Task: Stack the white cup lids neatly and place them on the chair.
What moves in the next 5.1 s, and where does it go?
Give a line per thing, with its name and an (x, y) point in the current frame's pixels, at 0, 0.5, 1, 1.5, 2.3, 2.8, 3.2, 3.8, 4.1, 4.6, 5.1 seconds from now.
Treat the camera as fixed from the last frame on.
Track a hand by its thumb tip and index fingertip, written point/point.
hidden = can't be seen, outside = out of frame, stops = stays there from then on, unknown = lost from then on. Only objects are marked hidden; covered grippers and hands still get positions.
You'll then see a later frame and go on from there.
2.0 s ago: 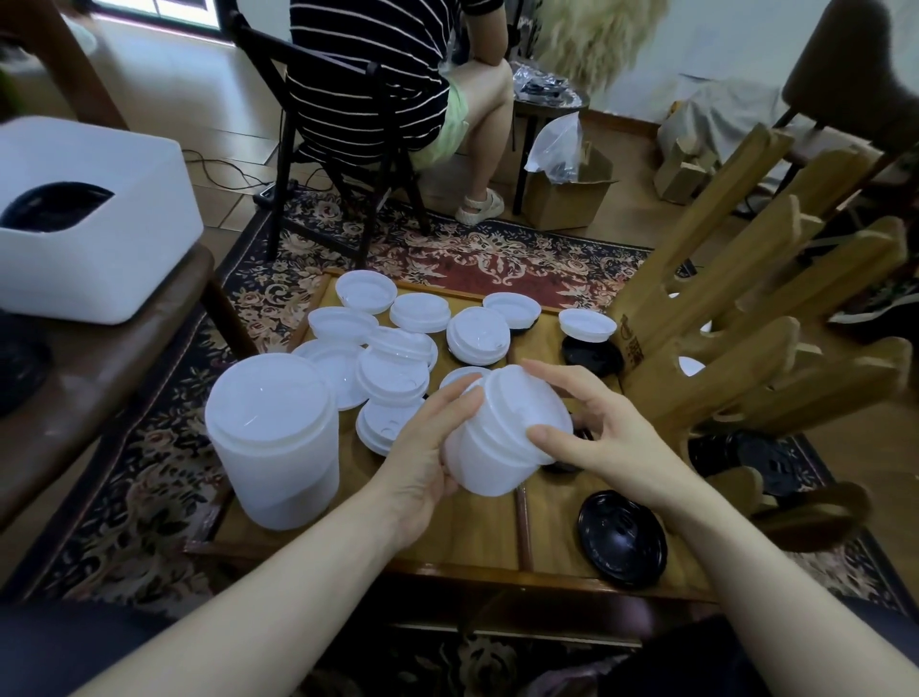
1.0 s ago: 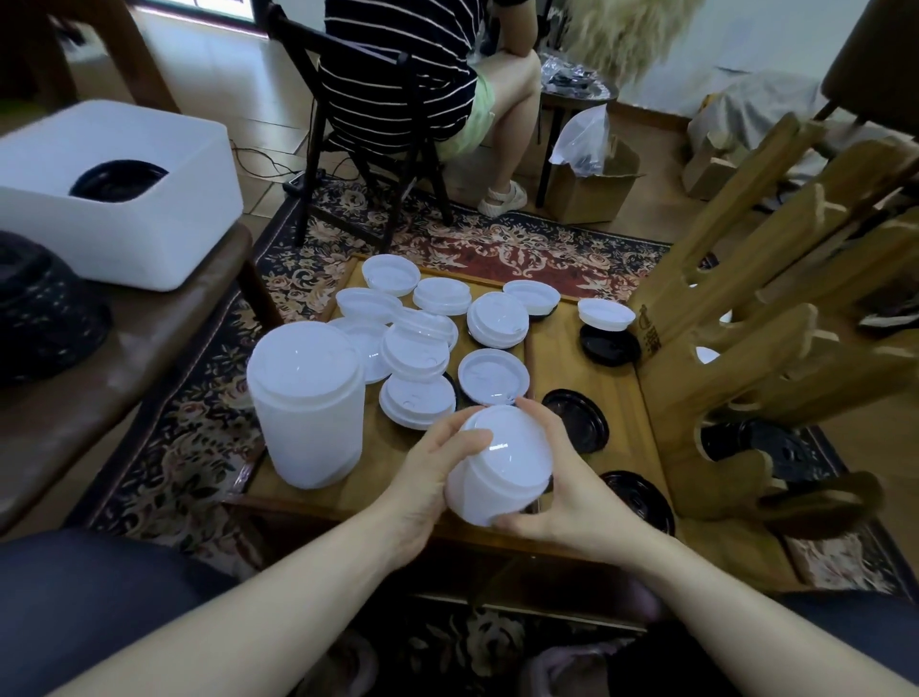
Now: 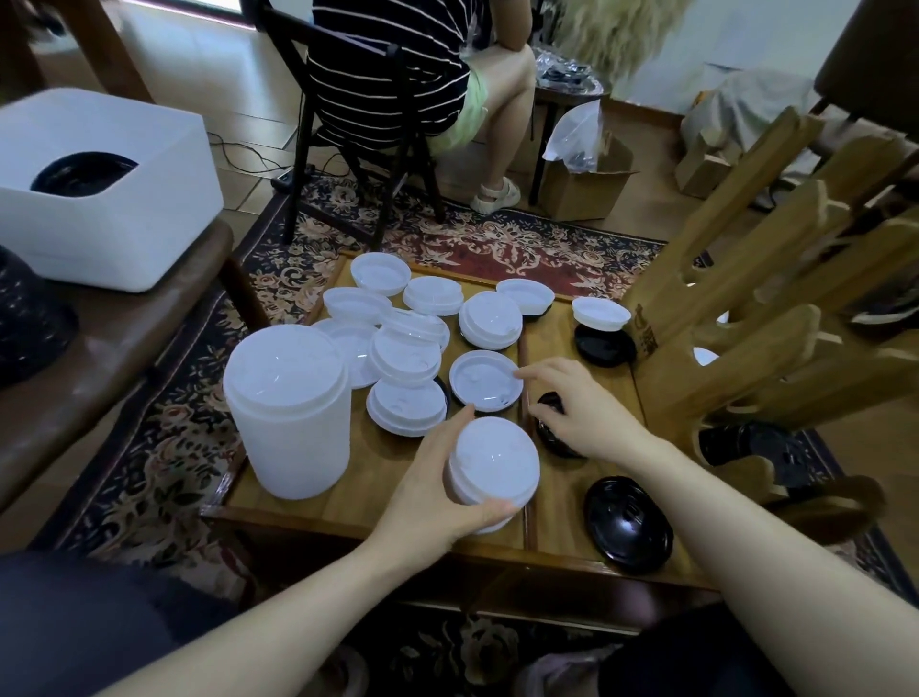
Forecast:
short stack of white cup lids: (492, 471) (494, 472) (497, 474) (502, 470) (490, 494) (490, 485) (487, 483) (489, 480) (489, 477) (487, 483) (489, 475)
white cup lid: (485, 381) (543, 337) (561, 360) (544, 357) (525, 443) (510, 455) (496, 460) (493, 459) (520, 436) (483, 464) (487, 460)
black cup lid: hidden (518, 347) (534, 358) (511, 386) stops
left hand: (521, 504)/(481, 408) (512, 503)/(483, 419) (520, 451)/(472, 357) (535, 497)/(497, 394) (534, 493)/(523, 347) (499, 510)/(479, 403) (504, 506)/(463, 387) (502, 503)/(453, 384) (494, 504)/(450, 386) (497, 503)/(448, 387) (522, 496)/(498, 389)
right hand: (529, 403)/(513, 369) (549, 360)/(547, 362) (559, 393)/(562, 396) (557, 366)/(558, 372) (546, 411)/(526, 384) (521, 446)/(533, 411) (501, 504)/(472, 405) (508, 500)/(488, 406) (546, 472)/(512, 377) (495, 491)/(471, 404) (499, 483)/(483, 400)

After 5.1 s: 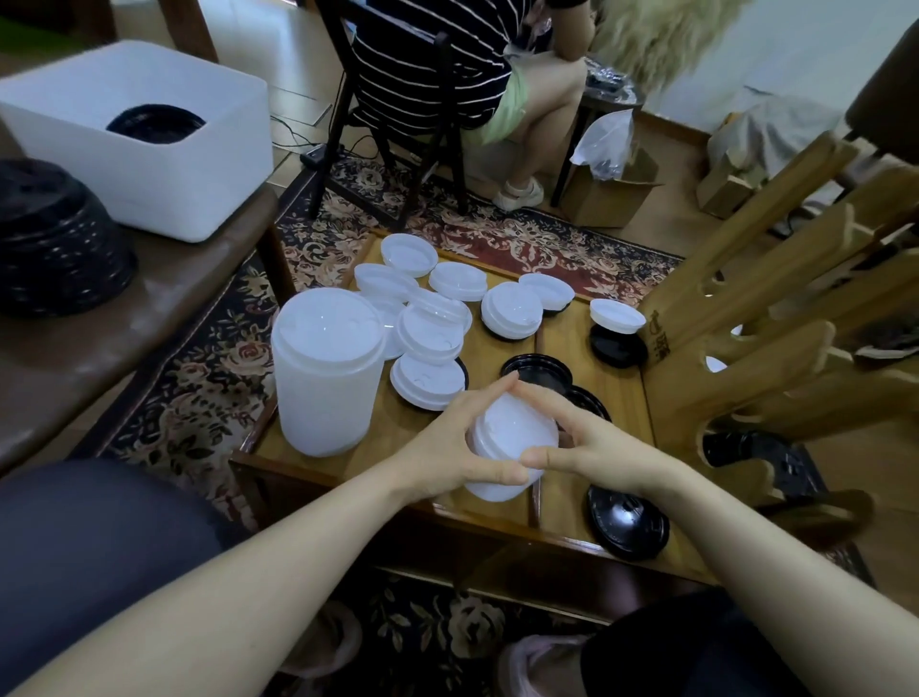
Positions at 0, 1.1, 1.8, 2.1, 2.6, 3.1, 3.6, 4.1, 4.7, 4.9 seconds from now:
short stack of white cup lids: (507, 448) (517, 437) (506, 450) (506, 451) (505, 449) (508, 446) (514, 443) (517, 438) stops
white cup lid: (513, 308) (529, 296) (533, 416) (529, 420) (530, 417) (521, 422) (523, 421) (523, 418) hidden hidden
left hand: (536, 471)/(521, 371) (532, 468)/(520, 388) (519, 470)/(529, 401) (523, 472)/(535, 396) (525, 479)/(514, 390) (515, 484)/(508, 390) (525, 476)/(505, 364) (540, 459)/(524, 372) (534, 452)/(525, 380) (536, 452)/(526, 381)
right hand: (516, 457)/(504, 380) (532, 330)/(521, 268) (521, 438)/(524, 371) (532, 467)/(521, 367) (526, 452)/(517, 372) (504, 463)/(496, 385) (505, 461)/(499, 381) (529, 435)/(531, 368) (528, 343)/(526, 330) (505, 340)/(510, 334)

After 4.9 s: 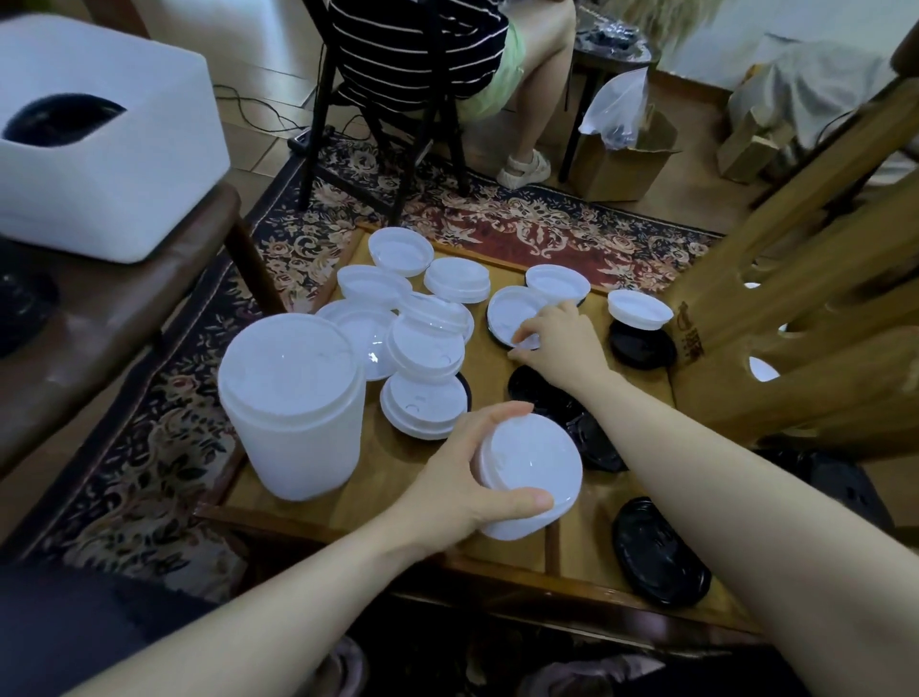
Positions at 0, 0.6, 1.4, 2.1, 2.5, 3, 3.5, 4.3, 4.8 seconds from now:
short stack of white cup lids: (527, 474) (526, 478) (521, 488) (515, 490) (518, 491) (520, 485) (523, 482) (531, 474) (531, 473)
white cup lid: (515, 316) (541, 329) (576, 428) (548, 458) (537, 468) (531, 469) (533, 467) hidden hidden
white cup lid: (557, 283) (557, 283) (557, 283) (557, 283) (557, 283) (557, 283) (557, 283) (554, 285) (560, 316)
black cup lid: hidden hidden (552, 312) (552, 312) (552, 312) (552, 312) (552, 312) (552, 312) (554, 338)
left hand: (551, 500)/(535, 409) (558, 501)/(539, 407) (550, 507)/(536, 412) (548, 506)/(533, 410) (537, 534)/(523, 416) (529, 535)/(521, 417) (556, 509)/(533, 390) (553, 504)/(546, 405) (557, 503)/(549, 402)
right hand: (511, 346)/(516, 339) (544, 355)/(552, 357) (600, 456)/(600, 397) (540, 488)/(540, 396) (532, 500)/(517, 410) (505, 509)/(510, 409) (557, 468)/(546, 401) (575, 317)/(568, 275) (566, 332)/(559, 331)

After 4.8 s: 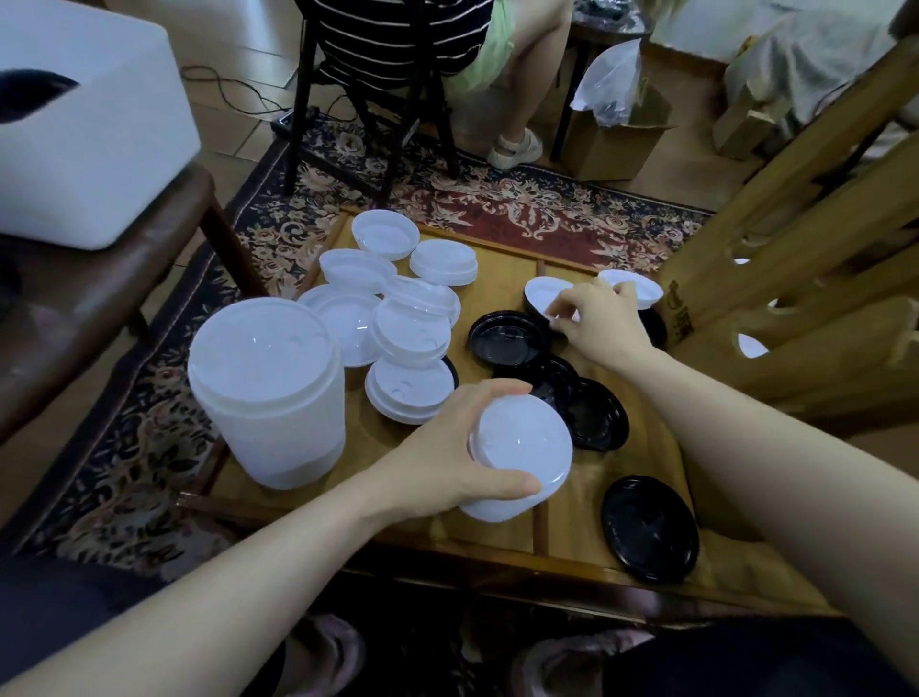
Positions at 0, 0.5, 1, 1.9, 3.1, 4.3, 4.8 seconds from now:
short stack of white cup lids: (517, 456) (515, 462) (509, 473) (505, 471) (502, 472) (510, 463) (520, 461)
white cup lid: (549, 297) (605, 302) (559, 428) (541, 444) (540, 437) (522, 447) hidden
black cup lid: (541, 319) (561, 332) stops
left hand: (542, 485)/(535, 384) (545, 487)/(533, 384) (529, 492)/(538, 399) (531, 482)/(524, 382) (519, 517)/(509, 398) (545, 498)/(518, 359) (546, 492)/(536, 388)
right hand: (555, 313)/(549, 312) (637, 302)/(644, 299) (572, 477)/(565, 383) (525, 474)/(550, 397) (534, 463)/(531, 374) (515, 494)/(513, 369) (618, 318)/(639, 274)

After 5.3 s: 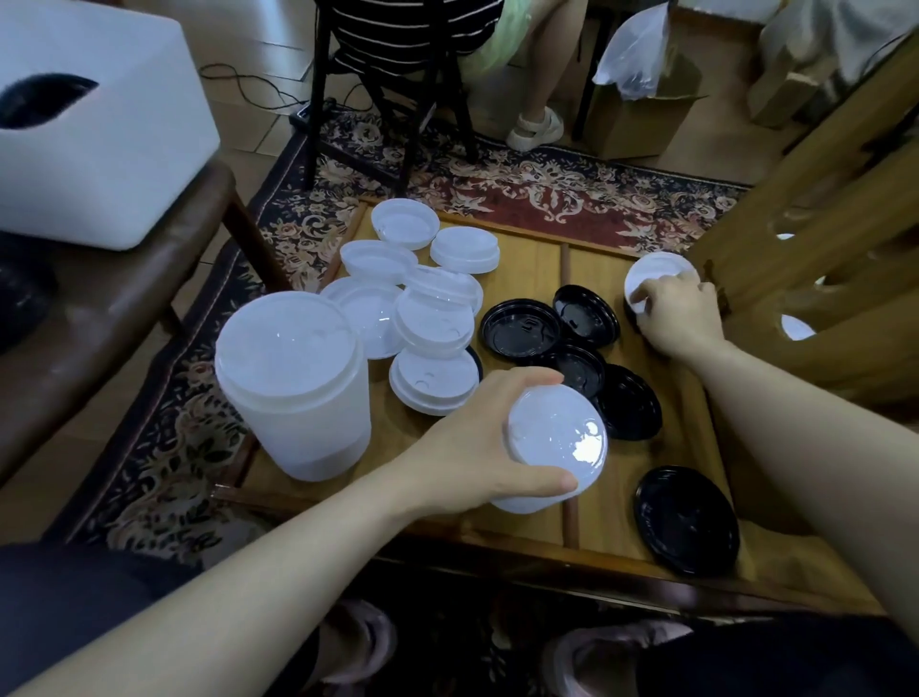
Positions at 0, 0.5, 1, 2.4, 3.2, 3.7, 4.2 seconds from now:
short stack of white cup lids: (553, 447) (550, 451) (542, 463) (535, 463) (544, 453) (533, 464) (547, 452)
white cup lid: (658, 277) (648, 268) (595, 401) (555, 453) (556, 447) (542, 458) hidden
left hand: (574, 477)/(564, 374) (576, 478)/(567, 373) (570, 488)/(569, 377) (548, 505)/(530, 362) (566, 501)/(538, 372) (554, 497)/(525, 377) (562, 479)/(539, 372)
right hand: (650, 307)/(639, 298) (675, 284)/(669, 278) (634, 408)/(608, 379) (546, 480)/(533, 372) (535, 473)/(548, 376) (534, 438)/(529, 407) (443, 335)/(435, 259)

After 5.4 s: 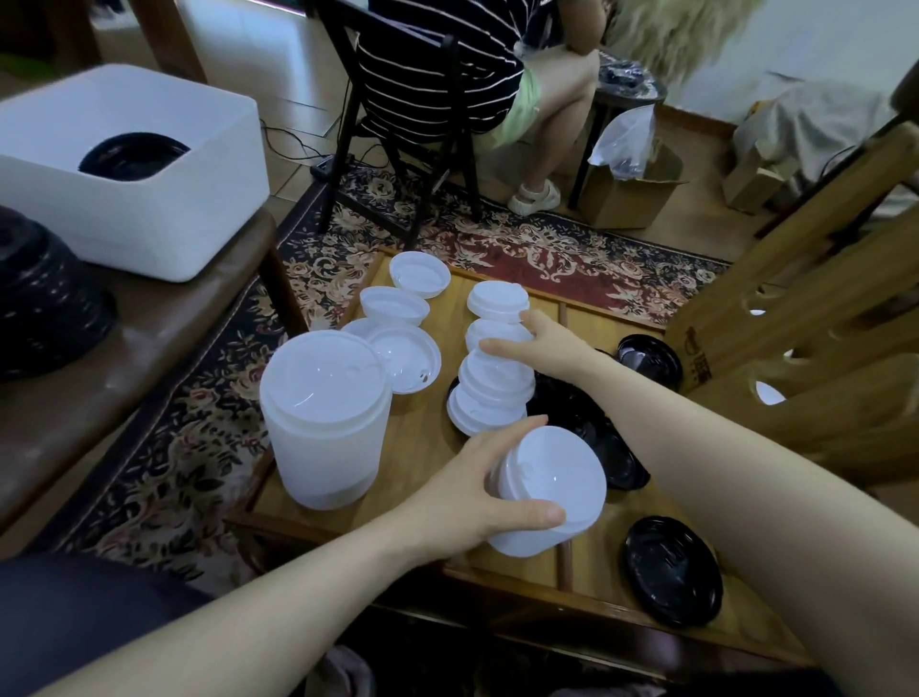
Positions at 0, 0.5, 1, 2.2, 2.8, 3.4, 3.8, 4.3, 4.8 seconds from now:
short stack of white cup lids: (547, 489) (547, 489) (541, 504) (541, 506) (542, 502) (544, 495) (535, 491) (532, 488) (528, 500)
white cup lid: (498, 336) (529, 322) (583, 468) (574, 486) (563, 484) (559, 480) hidden hidden hidden
nested white cup lids: (497, 375) (498, 379) (498, 379) (498, 379) (498, 379) (498, 379) (498, 379) (493, 369) (579, 427)
white cup lid: (478, 335) (501, 341) stops
left hand: (574, 512)/(554, 412) (569, 514)/(551, 412) (561, 526)/(566, 427) (551, 529)/(549, 424) (542, 542)/(542, 430) (539, 539)/(560, 430) (560, 524)/(549, 415) (552, 519)/(548, 413) (563, 524)/(548, 417)
right hand: (481, 341)/(516, 311) (515, 350)/(538, 287) (572, 520)/(575, 398) (559, 522)/(530, 426) (544, 524)/(518, 422) (541, 525)/(544, 422) (545, 408)/(537, 382) (471, 391)/(520, 346) (585, 481)/(568, 369)

